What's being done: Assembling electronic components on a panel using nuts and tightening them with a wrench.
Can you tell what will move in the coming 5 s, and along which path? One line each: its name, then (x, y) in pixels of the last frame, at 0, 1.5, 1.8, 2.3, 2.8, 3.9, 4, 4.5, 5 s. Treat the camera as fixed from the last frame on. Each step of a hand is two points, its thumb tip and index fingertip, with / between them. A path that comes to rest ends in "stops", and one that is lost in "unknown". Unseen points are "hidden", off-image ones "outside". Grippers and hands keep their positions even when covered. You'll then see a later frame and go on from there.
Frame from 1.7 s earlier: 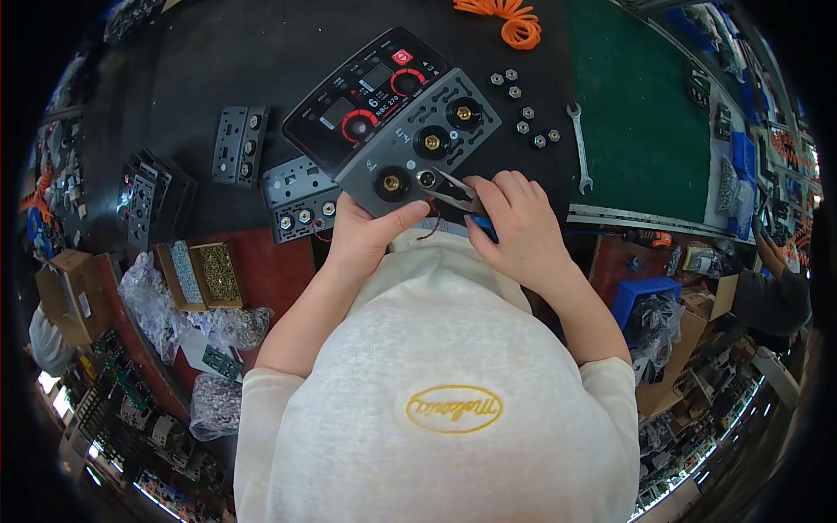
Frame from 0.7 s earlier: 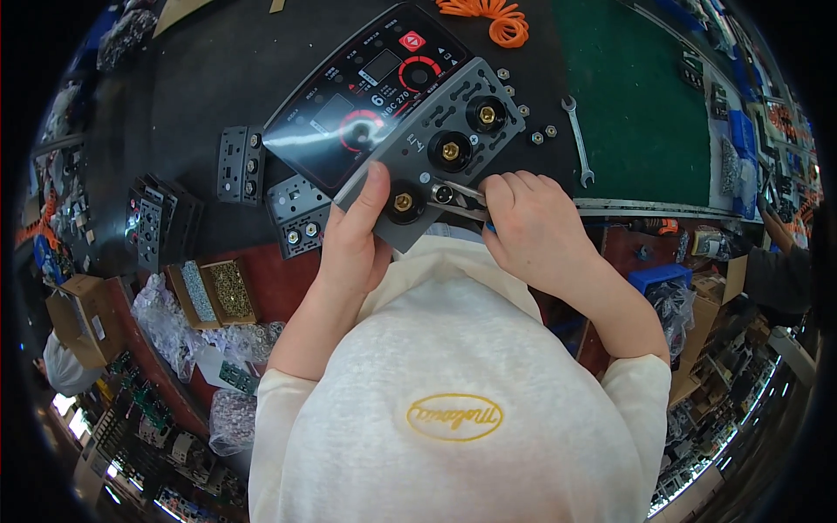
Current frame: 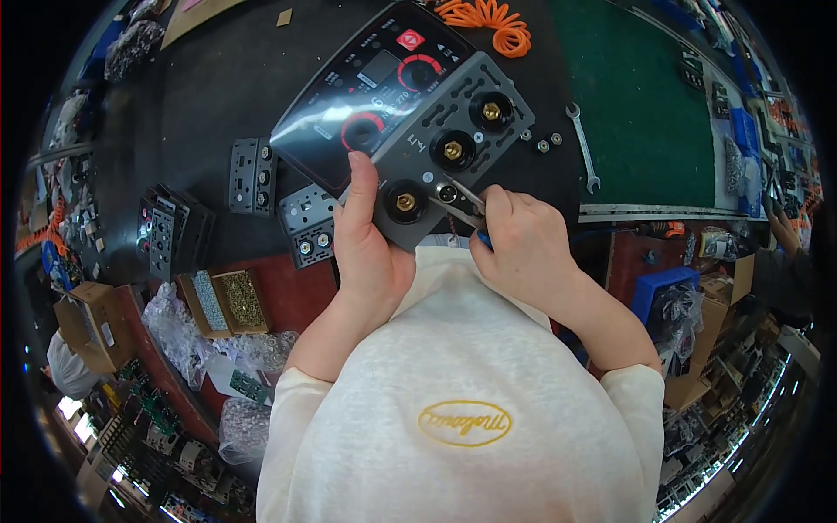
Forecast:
black and grey welder control panel: (402, 123) (407, 135) (410, 135) (410, 123) (403, 119) (398, 107) (392, 97) (390, 114) (415, 127)
blue-handled needle-nose pliers: (484, 220) (491, 227) (492, 223) (491, 218) (487, 211) (463, 215) (466, 219) (511, 184) (513, 182)
left hand: (351, 156)/(389, 130) (363, 141)/(402, 138) (368, 142)/(408, 142) (372, 136)/(408, 132) (365, 135)/(401, 126) (353, 129)/(390, 116) (348, 117)/(383, 105) (339, 129)/(378, 119) (370, 142)/(408, 142)
right hand: (482, 233)/(490, 212) (500, 251)/(500, 195) (500, 247)/(501, 195) (490, 239)/(504, 207) (488, 232)/(503, 201) (450, 246)/(472, 216) (455, 253)/(474, 221) (503, 188)/(520, 167) (451, 176)/(443, 193)

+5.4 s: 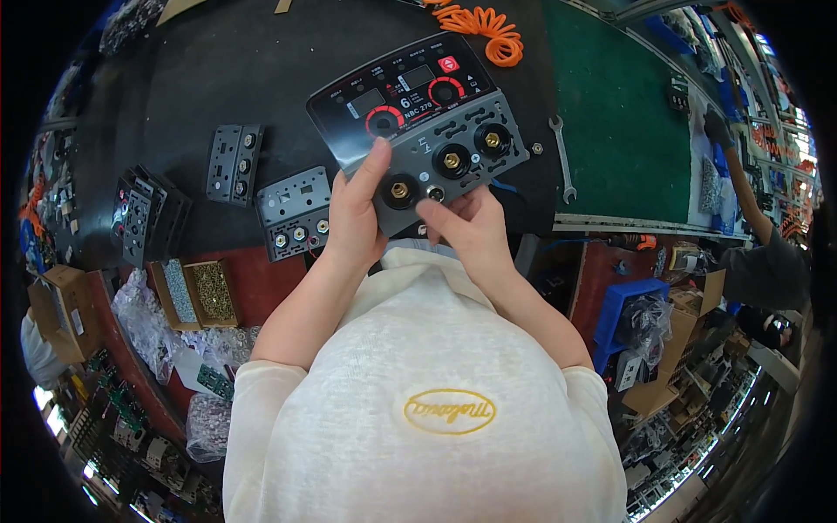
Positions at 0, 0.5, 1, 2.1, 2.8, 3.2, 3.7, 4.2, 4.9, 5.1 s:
black and grey welder control panel: (418, 131) (423, 136) (424, 143) (410, 149) (429, 141) (459, 143) (502, 175) (500, 188) (502, 175) (463, 145)
blue-handled needle-nose pliers: (498, 187) hidden hidden (491, 199) (503, 248) (511, 249) (520, 264) (517, 270) (520, 261) (544, 239)
left hand: (372, 136)/(403, 137) (375, 139)/(413, 144) (383, 146)/(413, 148) (368, 150)/(397, 153) (389, 141)/(414, 139) (430, 143)/(449, 149) (484, 176)/(490, 177) (483, 187)/(494, 193) (475, 166)/(489, 168) (434, 148)/(445, 143)
right hand: (423, 207)/(433, 181) (443, 212)/(430, 204) (453, 216)/(438, 214) (480, 210)/(504, 185) (505, 281)/(509, 229) (508, 270)/(520, 224) (512, 279)/(527, 254) (510, 279)/(525, 265) (510, 278)/(520, 266) (529, 243)/(532, 241)

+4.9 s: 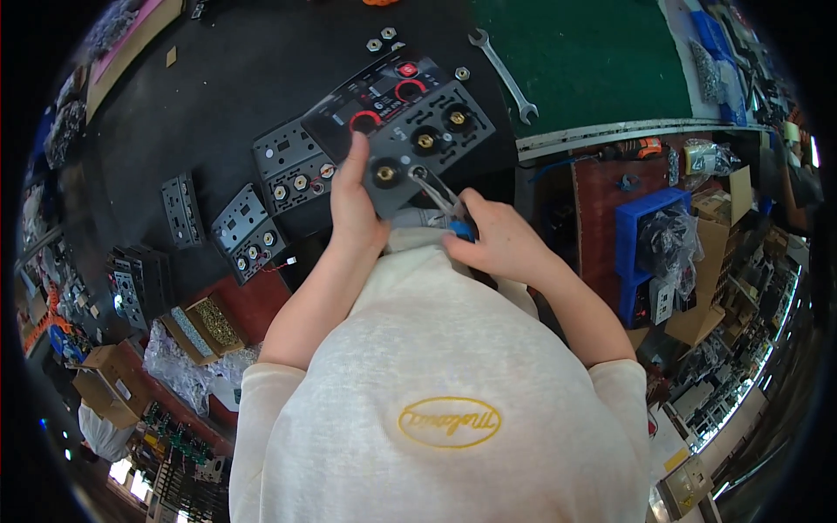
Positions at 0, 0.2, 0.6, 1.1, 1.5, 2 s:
black and grey welder control panel: (396, 127) (343, 113) (315, 147) (367, 148) (372, 145) (208, 262)
blue-handled needle-nose pliers: (459, 218) (490, 181) (494, 111) (481, 112) (481, 112) hidden
left hand: (354, 132)/(381, 125) (307, 133)/(326, 120) (286, 178)/(302, 160) (324, 174)/(349, 159) (323, 196)/(365, 175) outside
right hand: (451, 243)/(465, 223) (469, 192)/(481, 186) (481, 115)/(513, 108) (476, 150)/(441, 142) (467, 151)/(442, 146) (243, 242)/(230, 240)

